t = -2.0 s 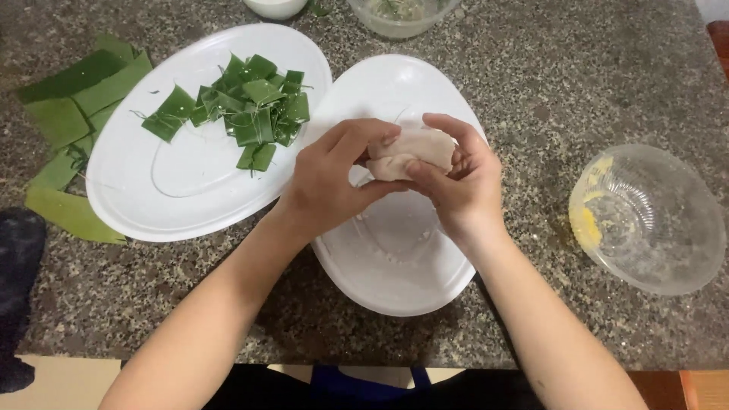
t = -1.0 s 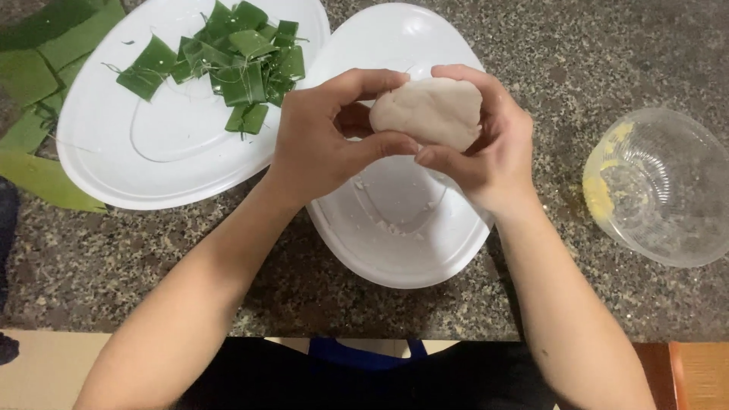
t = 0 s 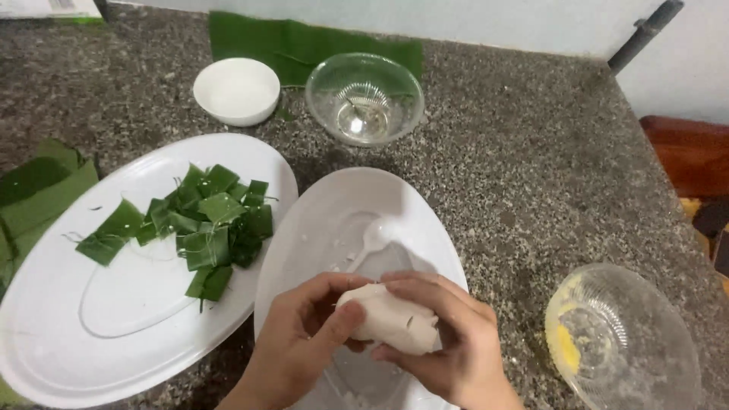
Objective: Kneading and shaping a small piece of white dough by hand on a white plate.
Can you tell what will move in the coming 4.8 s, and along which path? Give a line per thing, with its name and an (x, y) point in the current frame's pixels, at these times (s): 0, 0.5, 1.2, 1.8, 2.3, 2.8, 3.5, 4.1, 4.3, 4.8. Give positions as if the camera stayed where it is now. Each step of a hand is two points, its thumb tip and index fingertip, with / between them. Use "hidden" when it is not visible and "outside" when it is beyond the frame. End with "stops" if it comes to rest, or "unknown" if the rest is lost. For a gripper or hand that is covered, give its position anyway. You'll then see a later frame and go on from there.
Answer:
white dough piece: (390, 318) (380, 319) (375, 298) (370, 300) (380, 302) (459, 302) (445, 299) (483, 273) (486, 268) (457, 268)
white plastic spoon: (368, 245) (368, 245) (368, 245) (368, 245) (368, 245) (380, 256) (383, 293) (395, 303) (356, 268) (358, 270)
left hand: (359, 309)/(373, 290) (363, 314)/(372, 301) (365, 310)/(355, 269) (360, 304)/(351, 271) (394, 352)/(381, 297) (340, 307)/(334, 287) (337, 302)/(343, 281) (340, 302)/(345, 292) (314, 264)/(321, 256) (315, 261)/(314, 235)
right hand: (371, 357)/(391, 288) (367, 337)/(380, 287) (356, 329)/(381, 260) (352, 333)/(371, 266) (363, 331)/(376, 257) (446, 272)/(443, 271) (432, 264)/(429, 269) (468, 237)/(467, 243) (467, 232)/(469, 238) (425, 248)/(437, 245)

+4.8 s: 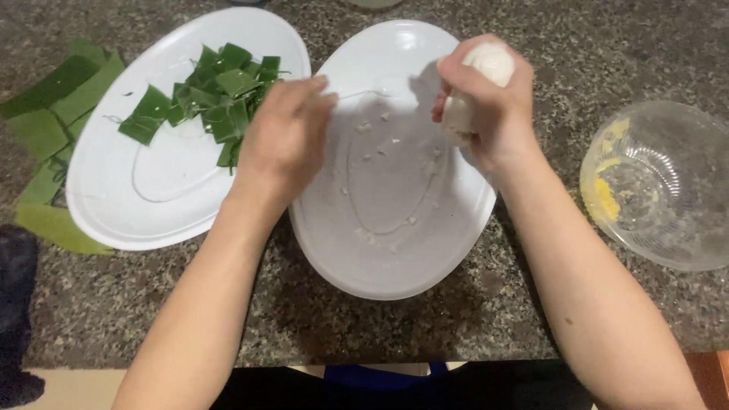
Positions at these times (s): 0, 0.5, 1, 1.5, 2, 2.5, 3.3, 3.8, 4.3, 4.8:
white dough piece: (475, 90) (455, 103) (451, 106) (447, 109) (447, 111) (445, 112) (446, 112) (446, 113) (443, 110) (441, 108)
white plastic spoon: (364, 89) (379, 108) (365, 122) stops
left hand: (326, 101)/(325, 83) (390, 162)/(397, 141) (379, 171)/(374, 162) (370, 179)/(388, 181) (374, 185)/(376, 204) (384, 198)/(400, 179) (382, 196)/(388, 181) (368, 196)/(374, 199) (362, 212)/(368, 221) (371, 223)/(373, 232)
right hand: (438, 68)/(453, 68) (420, 75)/(435, 81) (417, 77)/(432, 82) (413, 81)/(428, 87) (412, 85)/(429, 91) (412, 84)/(420, 94) (416, 78)/(422, 88) (410, 82)/(417, 87) (406, 80)/(415, 88) (409, 85)/(411, 85)

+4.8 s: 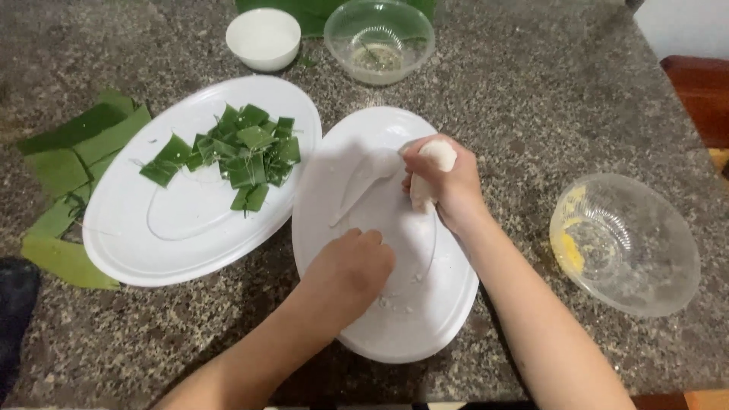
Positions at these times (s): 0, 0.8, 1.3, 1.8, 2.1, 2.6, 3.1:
white dough piece: (431, 174) (430, 176) (425, 177) (413, 185) (393, 201) (391, 212) (387, 219)
left hand: (367, 270)/(369, 278) (362, 258)/(366, 267) (367, 256)/(367, 266) (368, 237)/(380, 228) (380, 214)/(386, 210) (378, 212)/(385, 209) (387, 226)/(367, 218)
right hand: (404, 155)/(406, 154) (411, 149)/(407, 153) (408, 160)/(401, 156) (403, 157)/(392, 155) (389, 171)/(376, 171) (385, 173)/(368, 179) (395, 177)/(368, 193)

